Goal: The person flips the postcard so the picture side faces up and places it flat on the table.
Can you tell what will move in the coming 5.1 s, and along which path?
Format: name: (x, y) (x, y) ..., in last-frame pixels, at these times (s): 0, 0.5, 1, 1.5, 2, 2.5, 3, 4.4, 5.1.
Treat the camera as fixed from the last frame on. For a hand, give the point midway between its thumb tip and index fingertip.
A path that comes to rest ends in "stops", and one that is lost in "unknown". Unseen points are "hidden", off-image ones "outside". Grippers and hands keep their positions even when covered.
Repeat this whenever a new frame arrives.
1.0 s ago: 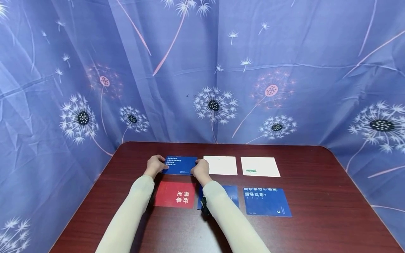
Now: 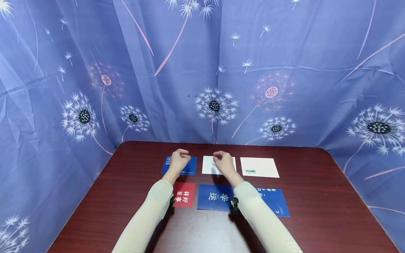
red postcard with white back: (218, 165) (218, 165) (219, 166) (219, 166) (219, 166) (218, 165) (219, 164) (220, 157) (220, 156)
left hand: (191, 155) (204, 157) (206, 160) (206, 160) (206, 159) (206, 160) (205, 161) (204, 152) (204, 152)
right hand: (216, 155) (234, 159) (236, 162) (237, 163) (238, 162) (238, 163) (238, 162) (242, 153) (242, 154)

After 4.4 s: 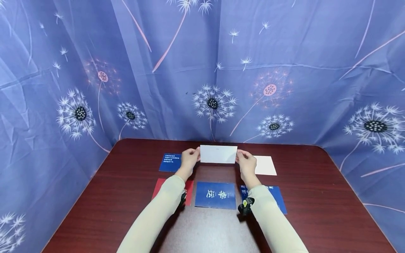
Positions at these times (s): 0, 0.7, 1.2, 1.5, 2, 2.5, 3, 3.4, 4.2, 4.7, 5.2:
red postcard with white back: (218, 155) (219, 154) (218, 156) (217, 156) (217, 159) (216, 163) stops
left hand: (202, 150) (202, 150) (202, 153) (202, 153) (205, 156) (204, 161) (204, 162) (204, 162) (206, 160) (222, 158) (237, 158)
right hand: (240, 151) (240, 152) (238, 151) (238, 153) (237, 156) (234, 162) (234, 163) (233, 164) (234, 162) (249, 156) (271, 159)

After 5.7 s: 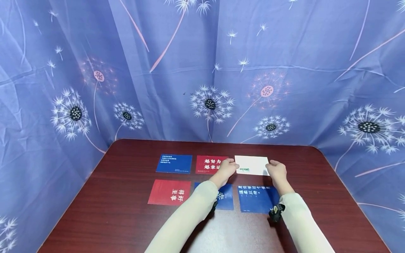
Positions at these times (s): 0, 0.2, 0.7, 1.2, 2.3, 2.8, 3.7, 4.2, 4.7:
right hand: (272, 164) (271, 165) (273, 165) (271, 165) (277, 156) (276, 154) (271, 160) (270, 164) (270, 168)

